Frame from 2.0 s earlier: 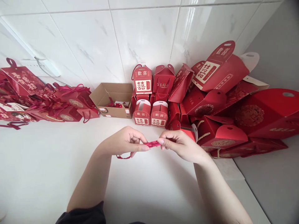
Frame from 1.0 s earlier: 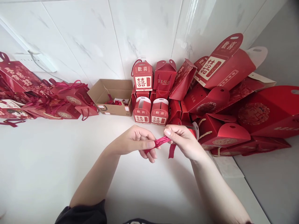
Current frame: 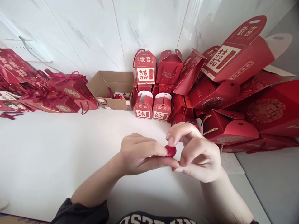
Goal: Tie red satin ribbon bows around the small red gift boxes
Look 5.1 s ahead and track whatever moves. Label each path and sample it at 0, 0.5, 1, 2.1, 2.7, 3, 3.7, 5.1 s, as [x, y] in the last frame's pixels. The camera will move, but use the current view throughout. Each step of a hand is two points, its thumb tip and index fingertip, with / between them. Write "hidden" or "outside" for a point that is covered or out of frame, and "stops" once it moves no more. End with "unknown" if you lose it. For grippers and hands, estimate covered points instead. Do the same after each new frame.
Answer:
red satin ribbon: [171, 151] [171, 150] [172, 157] [172, 155] [157, 138] [157, 131] [163, 139] [156, 117]
left hand: [178, 165]/[164, 163] [175, 158]/[167, 163] [174, 167]/[168, 166] [173, 157]/[170, 159] [159, 152]/[170, 148] [159, 139]/[168, 131] [156, 146]/[154, 158] [154, 120]/[163, 120]
right hand: [173, 171]/[181, 168] [172, 166]/[178, 158] [180, 163]/[175, 158] [174, 133]/[166, 136] [167, 144]/[159, 126] [157, 135]/[152, 139] [171, 124]/[158, 128] [161, 127]/[155, 135]

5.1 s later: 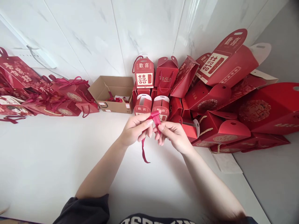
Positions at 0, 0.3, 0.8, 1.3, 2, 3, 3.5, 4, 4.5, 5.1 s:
red satin ribbon: [155, 118] [157, 126] [161, 138] [163, 114] [147, 147] [139, 143] [147, 156] [153, 151] [158, 154] [161, 151]
left hand: [153, 121]/[161, 121] [153, 132]/[156, 136] [157, 143]/[152, 154] [138, 116]/[141, 124] [155, 141]/[153, 154] unknown
right hand: [159, 128]/[154, 135] [164, 127]/[156, 133] [157, 122]/[151, 128] [203, 121]/[196, 119] [152, 142]/[147, 137] [151, 130]/[154, 136] [154, 139]/[147, 147] [166, 155]/[170, 161] [191, 166]/[179, 151] [169, 153]/[164, 150]

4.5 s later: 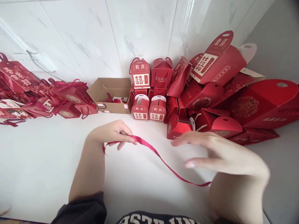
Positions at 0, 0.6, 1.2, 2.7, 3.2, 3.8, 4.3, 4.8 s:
red satin ribbon: [154, 151] [157, 148] [174, 142] [167, 160] [163, 161] [163, 162] stops
small red gift box with white label: [141, 108] [141, 108] [141, 109] [140, 143] [140, 143] [139, 143] stops
left hand: [136, 142]/[136, 146] [146, 146]/[143, 148] [135, 113]/[140, 109] [145, 147]/[143, 142] [144, 147]/[142, 141] [143, 147]/[141, 142] [144, 148]/[142, 142] [142, 144]/[142, 142]
right hand: [184, 160]/[173, 147] [165, 150]/[161, 148] [167, 126]/[169, 133] [152, 140]/[150, 141] [151, 140]/[149, 143] [151, 142]/[148, 145] [151, 140]/[148, 144] [147, 142]/[146, 144]

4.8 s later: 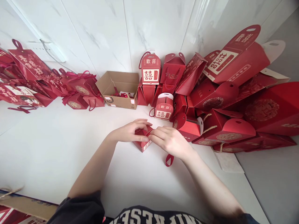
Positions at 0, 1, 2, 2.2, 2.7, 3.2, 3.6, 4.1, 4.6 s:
red satin ribbon: [169, 159] [163, 150] [170, 158] [170, 158] [169, 158] [170, 154] [170, 155] [169, 152] [168, 151]
small red gift box with white label: [144, 138] [143, 139] [147, 143] [147, 142] [150, 142] [151, 140] stops
left hand: [148, 139]/[148, 136] [145, 128]/[146, 129] [145, 132]/[145, 131] [143, 125]/[140, 130] [147, 146]/[149, 147] [143, 143]/[145, 149] [145, 137]/[152, 137] [144, 128]/[144, 127] [144, 126]/[143, 132]
right hand: [154, 137]/[153, 139] [150, 132]/[148, 131] [148, 131]/[152, 138] [150, 130]/[152, 136] [154, 144]/[153, 141] [159, 135]/[162, 137] [158, 135]/[158, 139] [154, 132]/[157, 129] [154, 131]/[157, 130]

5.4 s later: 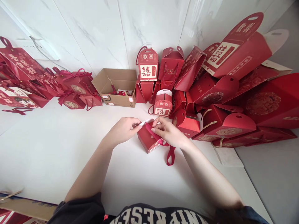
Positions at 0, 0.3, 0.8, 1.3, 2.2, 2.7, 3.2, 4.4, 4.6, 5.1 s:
red satin ribbon: [168, 149] [168, 149] [168, 149] [168, 149] [125, 115] [129, 120] [129, 120] [158, 158] [161, 162] [156, 131]
small red gift box with white label: [149, 137] [149, 137] [150, 137] [149, 138] [144, 133] [143, 133] [143, 132] [141, 160] [142, 151] [148, 142]
left hand: [143, 125]/[141, 132] [142, 124]/[138, 132] [144, 126]/[141, 133] [146, 119]/[145, 125] [109, 100]/[110, 105] [109, 101]/[108, 106] [104, 99]/[104, 104] [87, 108]/[92, 118] [94, 91]/[96, 110] [148, 110]/[148, 103]
right hand: [152, 129]/[155, 127] [152, 129]/[154, 128] [152, 129]/[154, 128] [151, 128]/[152, 127] [158, 136]/[160, 133] [159, 130]/[161, 128] [175, 126]/[173, 130] [221, 126]/[225, 101] [222, 122]/[232, 86] [178, 114]/[177, 113]

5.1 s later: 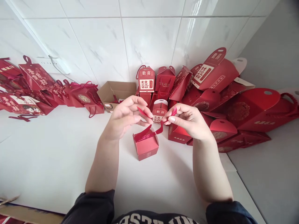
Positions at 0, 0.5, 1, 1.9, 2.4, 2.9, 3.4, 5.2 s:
red satin ribbon: [152, 131] [149, 134] [150, 131] [149, 129] [149, 129] [149, 127] [148, 127] [148, 122]
red gift box with gold emblem and bow: [85, 95] [85, 95] [85, 95] [85, 95] [85, 95] [92, 104] [67, 112] [35, 123]
left hand: [145, 114]/[146, 109] [157, 126]/[152, 126] [158, 121]/[150, 121] [155, 115]/[149, 114] [155, 119]/[154, 121] [103, 111]/[85, 105] [76, 118]/[50, 114] [104, 110]/[103, 105]
right hand: [169, 118]/[169, 118] [160, 127]/[163, 126] [158, 117]/[155, 114] [154, 119]/[157, 119] [155, 118]/[158, 119] [159, 114]/[162, 118] [158, 114]/[161, 116] [158, 108]/[161, 112]

